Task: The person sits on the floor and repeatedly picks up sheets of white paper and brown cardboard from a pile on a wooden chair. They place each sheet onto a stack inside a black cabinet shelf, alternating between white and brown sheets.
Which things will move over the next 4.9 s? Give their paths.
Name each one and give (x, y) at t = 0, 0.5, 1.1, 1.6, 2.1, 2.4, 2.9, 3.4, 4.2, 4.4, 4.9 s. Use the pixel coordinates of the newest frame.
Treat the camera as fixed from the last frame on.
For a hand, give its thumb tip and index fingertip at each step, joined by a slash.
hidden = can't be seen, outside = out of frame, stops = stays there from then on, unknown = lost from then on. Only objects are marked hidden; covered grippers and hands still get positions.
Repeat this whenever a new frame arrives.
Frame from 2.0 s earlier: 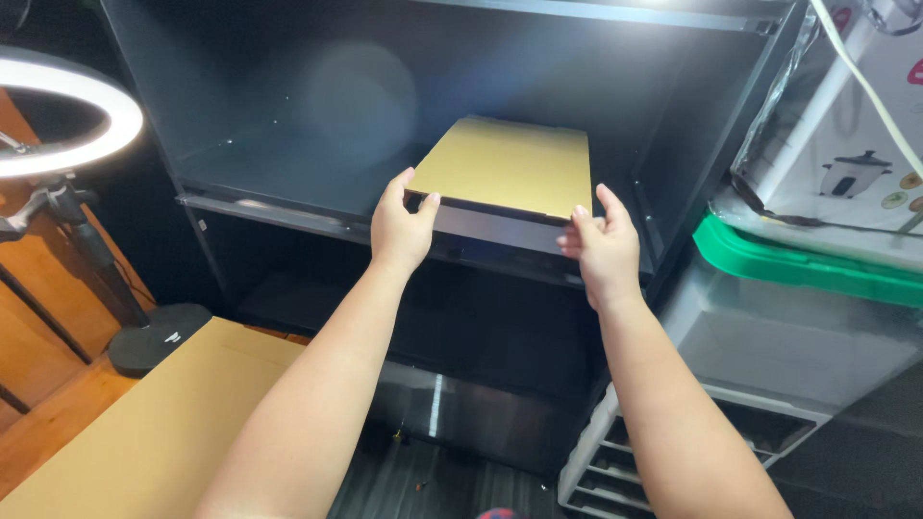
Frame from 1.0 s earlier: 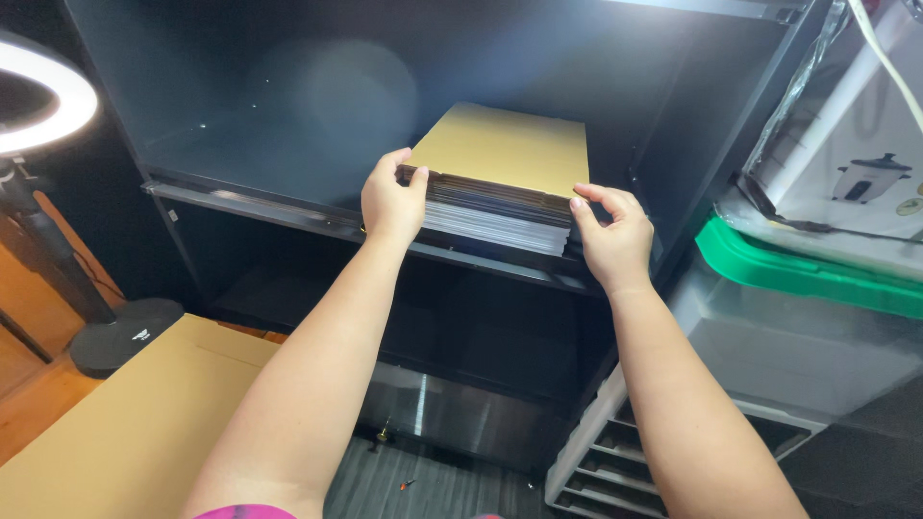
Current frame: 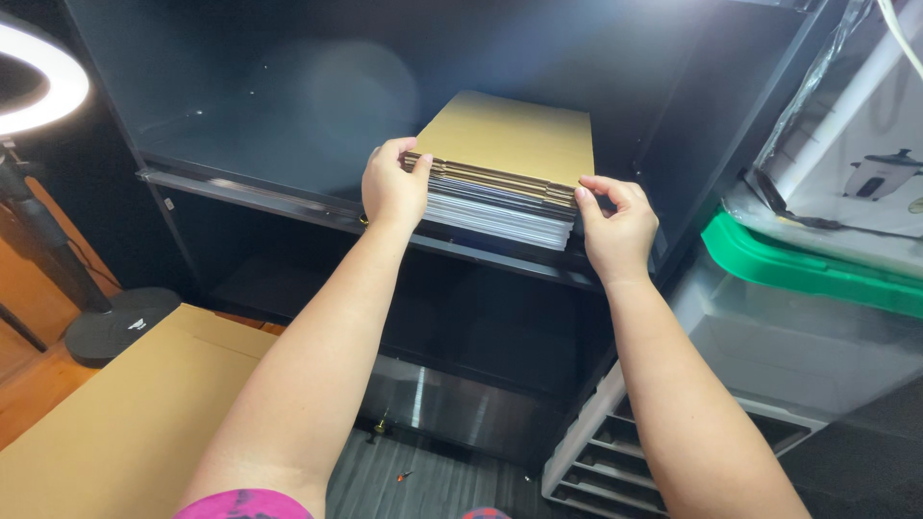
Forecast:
brown cardboard sheet: (508, 137) (508, 137) (484, 140) stops
left hand: (429, 158)/(414, 145) (429, 159)/(415, 146) (417, 189)/(396, 173) (237, 422)/(232, 407) (177, 494)/(167, 478) (196, 502)/(173, 480) (188, 515)/(152, 477) (185, 514)/(152, 475) (186, 513)/(165, 468) stops
right hand: (581, 191)/(585, 176) (584, 193)/(588, 179) (588, 205)/(596, 188) (461, 315)/(458, 308) (309, 419)/(300, 416) (238, 470)/(227, 454) (204, 498)/(172, 471) (197, 502)/(177, 469) (198, 499)/(188, 462) stops

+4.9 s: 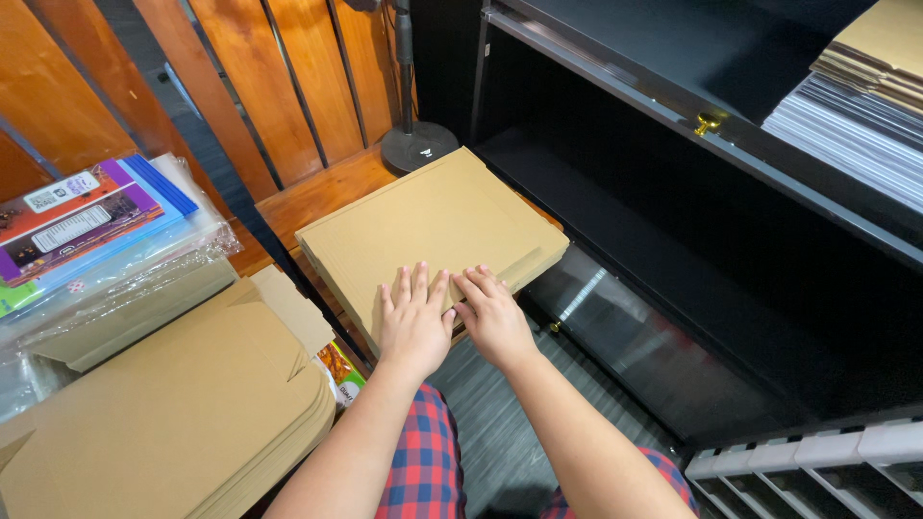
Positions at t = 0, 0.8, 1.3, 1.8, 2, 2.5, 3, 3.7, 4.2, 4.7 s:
brown cardboard sheet: (433, 234) (433, 237) (442, 234) (449, 230) (449, 229) (451, 229) (458, 230) (464, 234) (467, 234) (463, 198)
left hand: (452, 312)/(446, 274) (404, 307)/(374, 276) (445, 313)/(417, 281) (400, 248)/(379, 230) (365, 241)/(349, 229) (364, 249)/(344, 240) (389, 272)/(359, 263) (402, 294)/(386, 287) (400, 297)/(385, 281) (409, 290)/(361, 262)
right hand: (454, 307)/(454, 277) (456, 305)/(461, 274) (480, 287)/(504, 255) (476, 298)/(509, 269) (474, 298)/(509, 276) (474, 299)/(506, 282) (496, 297)/(529, 272) (532, 286)/(543, 273) (533, 288)/(538, 278) (554, 259)/(555, 239)

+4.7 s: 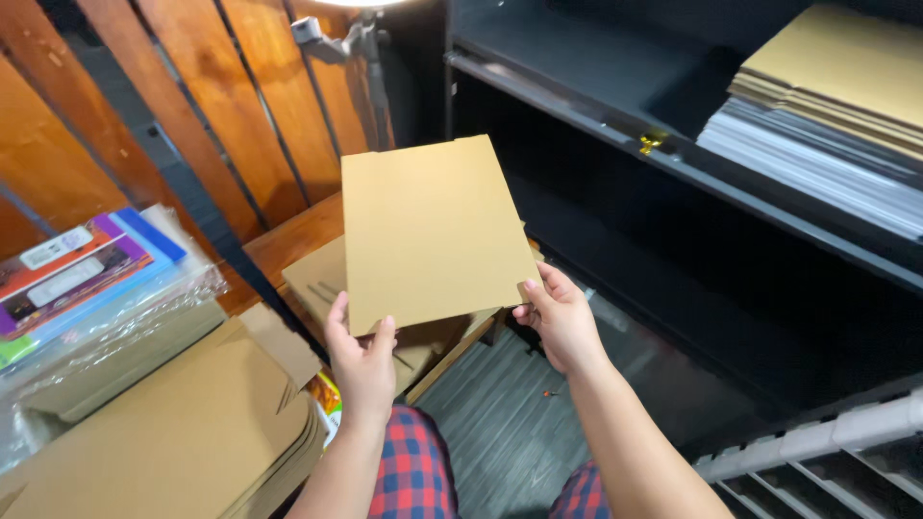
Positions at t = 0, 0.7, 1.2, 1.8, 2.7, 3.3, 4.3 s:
brown cardboard sheet: (434, 231) (727, 52) (915, 63) (914, 78) outside outside outside
left hand: (388, 320)/(342, 297) (616, 165)/(551, 102) (808, 132)/(727, 55) (767, 99)/(704, 51) (762, 71)/(758, 53) (762, 68)/(759, 51) (778, 71)/(765, 46)
right hand: (525, 281)/(526, 262) (830, 182)/(844, 151) outside outside outside outside outside

